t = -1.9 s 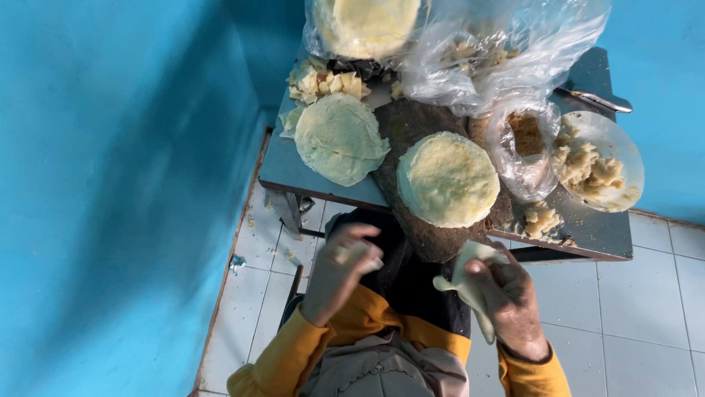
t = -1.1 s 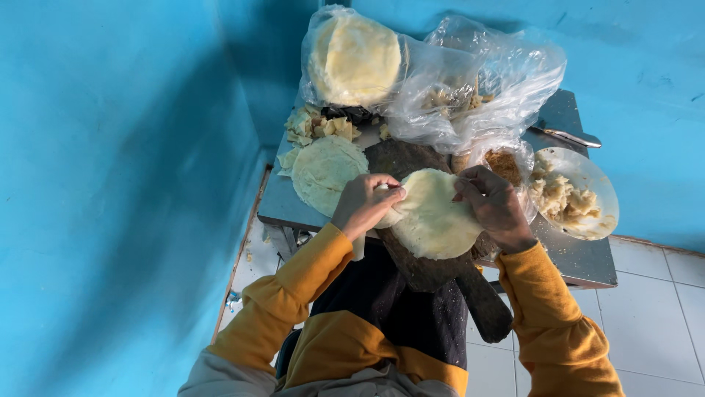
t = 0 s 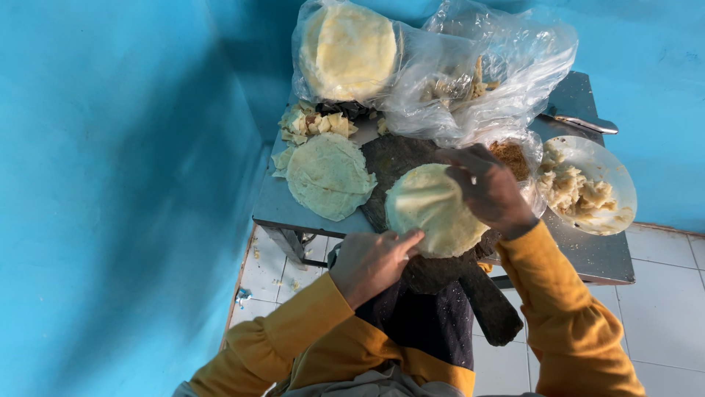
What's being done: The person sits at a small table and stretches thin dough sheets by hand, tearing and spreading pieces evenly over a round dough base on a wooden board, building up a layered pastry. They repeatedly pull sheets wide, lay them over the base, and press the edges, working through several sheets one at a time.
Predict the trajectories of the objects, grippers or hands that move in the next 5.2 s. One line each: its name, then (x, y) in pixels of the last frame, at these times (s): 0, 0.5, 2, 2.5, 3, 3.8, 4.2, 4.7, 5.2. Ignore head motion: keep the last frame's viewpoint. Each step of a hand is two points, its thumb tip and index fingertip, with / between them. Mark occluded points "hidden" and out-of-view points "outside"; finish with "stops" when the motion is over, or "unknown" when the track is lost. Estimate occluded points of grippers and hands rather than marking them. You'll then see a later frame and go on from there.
thin round dough sheet: (436, 210) (433, 214) (437, 184) hidden hidden hidden hidden hidden hidden
thin round dough sheet: hidden hidden (446, 247) (440, 200) (437, 205) (440, 207) (440, 207) (441, 207) (433, 207)
left hand: (416, 252)/(421, 235) (409, 260)/(421, 243) (421, 228)/(421, 217) (418, 213)/(425, 213) (405, 231)/(417, 220) (407, 194)/(400, 193) (399, 192)/(399, 191) (426, 224)/(422, 188) (327, 157)/(332, 156)
right hand: (447, 174)/(436, 160) (422, 176)/(421, 173) (495, 234)/(491, 225) (475, 219)/(471, 209) (474, 234)/(469, 225) (472, 236)/(462, 222) (474, 237)/(461, 223) (463, 233)/(459, 204) (464, 234)/(460, 204)

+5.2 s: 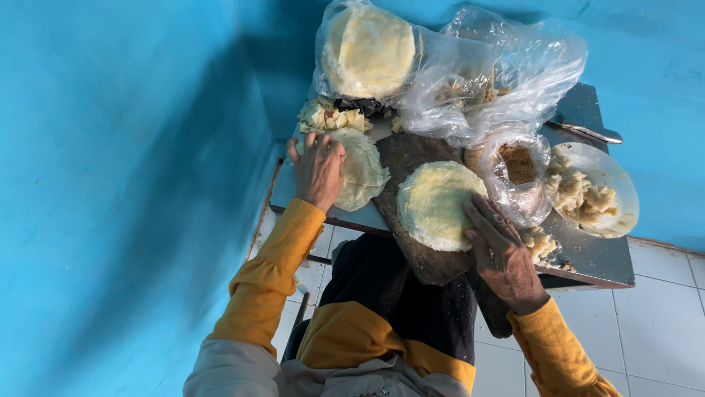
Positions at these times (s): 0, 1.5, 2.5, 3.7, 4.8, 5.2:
thin round dough sheet: hidden hidden hidden (464, 282) (471, 295) (470, 277)
thin round dough sheet: (352, 170) (450, 278) (428, 291) (414, 293) (416, 313) (405, 319)
left hand: (339, 153)/(344, 153) (434, 282)/(445, 261) (417, 290)/(418, 276) (403, 281)/(414, 280) (441, 293)/(451, 266) (427, 271)/(425, 276)
right hand: (470, 233)/(467, 204) (472, 273)/(482, 236) (460, 291)/(463, 275) (462, 289)/(469, 272) (483, 273)/(475, 261) (517, 255)/(508, 253)

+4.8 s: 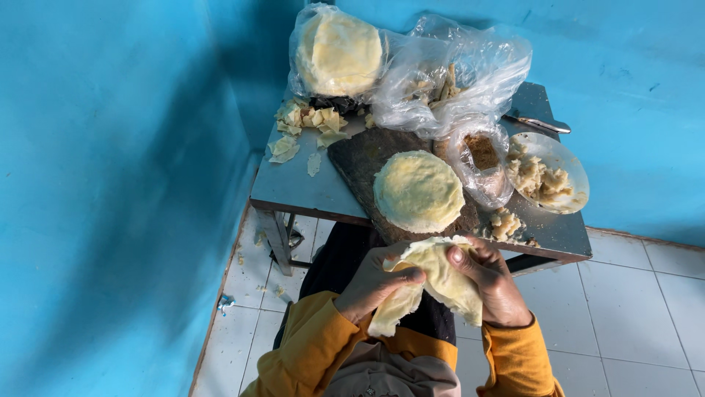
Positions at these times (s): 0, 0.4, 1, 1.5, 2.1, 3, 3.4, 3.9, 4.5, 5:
thin round dough sheet: (449, 276) (446, 260) (439, 258) (431, 234) (420, 189) (421, 190) (420, 189) (421, 194) (422, 195) (413, 191)
thin round dough sheet: (399, 293) (389, 301) (380, 291) (364, 277) (364, 208) (331, 191) (331, 190) (333, 191) (335, 193) (337, 218)
left hand: (422, 276)/(429, 251) (407, 258)/(405, 263) (409, 246)/(407, 232) (399, 230)/(393, 229) (402, 167)/(392, 162) (391, 208)/(399, 210) (387, 207)/(393, 211) (399, 171)/(404, 170) (389, 172)/(386, 165) (419, 233)/(415, 196)
right hand: (459, 254)/(451, 245) (488, 236)/(480, 235) (466, 242)/(462, 235) (464, 215)/(461, 211) (439, 166)/(436, 155) (444, 232)/(442, 217) (453, 230)/(447, 218) (457, 172)/(454, 166) (446, 169)/(446, 165) (426, 202)/(425, 169)

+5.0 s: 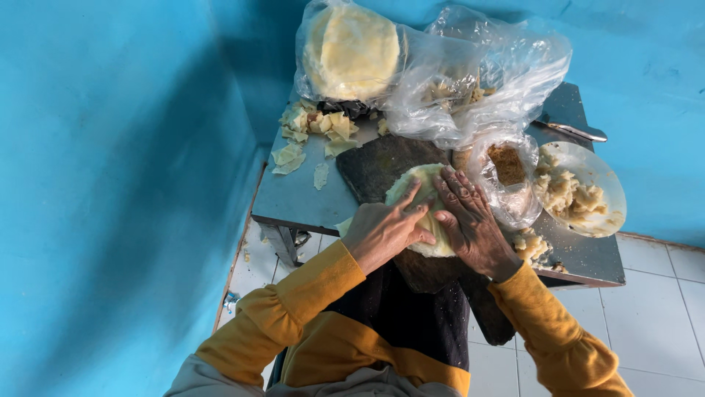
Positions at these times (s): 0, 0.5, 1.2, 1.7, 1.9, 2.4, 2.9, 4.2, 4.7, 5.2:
thin round dough sheet: (345, 226) (388, 275) (439, 286) (442, 281) (451, 276) (451, 282) (450, 287) (446, 284) (430, 298) (429, 294)
left hand: (432, 246)/(429, 206) (411, 226)/(420, 205) (410, 281)/(418, 267) (408, 270)/(419, 258) (404, 277)/(421, 256) (423, 279)/(427, 260) (440, 294)/(443, 275) (443, 294)/(442, 289) (417, 282)/(420, 285) (436, 305)/(421, 283)
right hand: (442, 216)/(441, 178) (468, 240)/(472, 209) (476, 272)/(471, 261) (482, 264)/(476, 255) (492, 254)/(488, 247) (475, 258)/(472, 252) (458, 305)/(462, 291) (437, 309)/(454, 297) (451, 310)/(453, 299) (453, 292)/(457, 279)

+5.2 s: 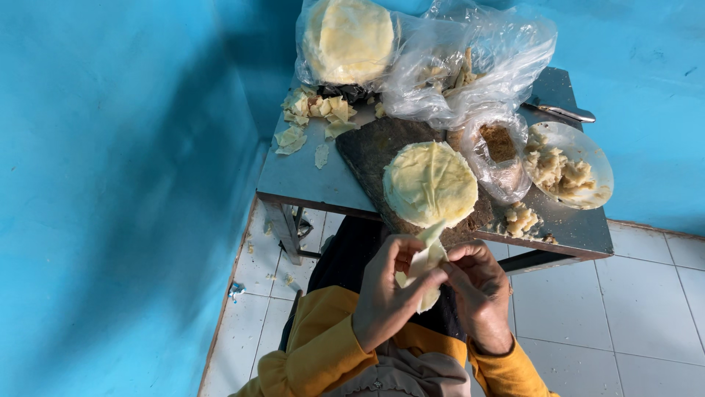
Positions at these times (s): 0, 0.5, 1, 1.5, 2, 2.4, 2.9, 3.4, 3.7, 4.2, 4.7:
thin round dough sheet: hidden hidden hidden (436, 282) (444, 264) (492, 256) (436, 255) (432, 184) (433, 185) (430, 186) (430, 161)
thin round dough sheet: (426, 268) (423, 278) (421, 272) (406, 276) (351, 240) (356, 258) (378, 301) (378, 211) (378, 215) (382, 205) (436, 218)
left hand: (432, 275)/(418, 256) (412, 261)/(416, 263) (417, 255)/(422, 250) (402, 252)/(407, 259) (339, 233)/(350, 242) (339, 229)/(344, 226) (407, 258)/(407, 256) (409, 167)/(400, 165) (399, 166)/(395, 167) (397, 168)/(398, 176) (426, 201)/(426, 198)
right hand: (449, 267)/(454, 254) (438, 266)/(438, 256) (448, 261)/(447, 255) (437, 261)/(438, 253) (495, 241)/(488, 237) (513, 232)/(507, 226) (460, 237)/(456, 236) (453, 161)/(452, 153) (457, 164)/(458, 156) (455, 179)/(451, 163) (467, 215)/(464, 208)

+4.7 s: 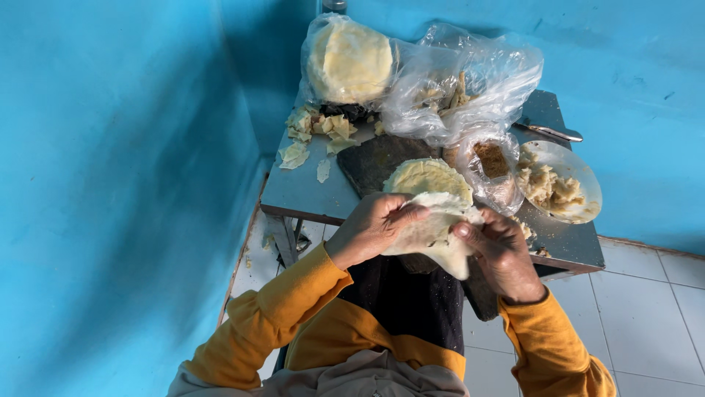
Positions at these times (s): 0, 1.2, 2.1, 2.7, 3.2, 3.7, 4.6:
thin round dough sheet: (434, 229) (429, 195) (436, 199) (428, 201) stops
left hand: (424, 214)/(424, 212) (400, 211)/(405, 210) (425, 192)/(419, 158) (355, 87)/(323, 60) (353, 102)/(324, 82) (349, 76)/(321, 54) (371, 74)/(325, 28)
right hand: (464, 228)/(461, 222) (463, 224)/(455, 211) (452, 187)/(443, 174) (394, 85)/(378, 63) (363, 83)/(351, 39) (378, 84)/(371, 35) (351, 64)/(342, 23)

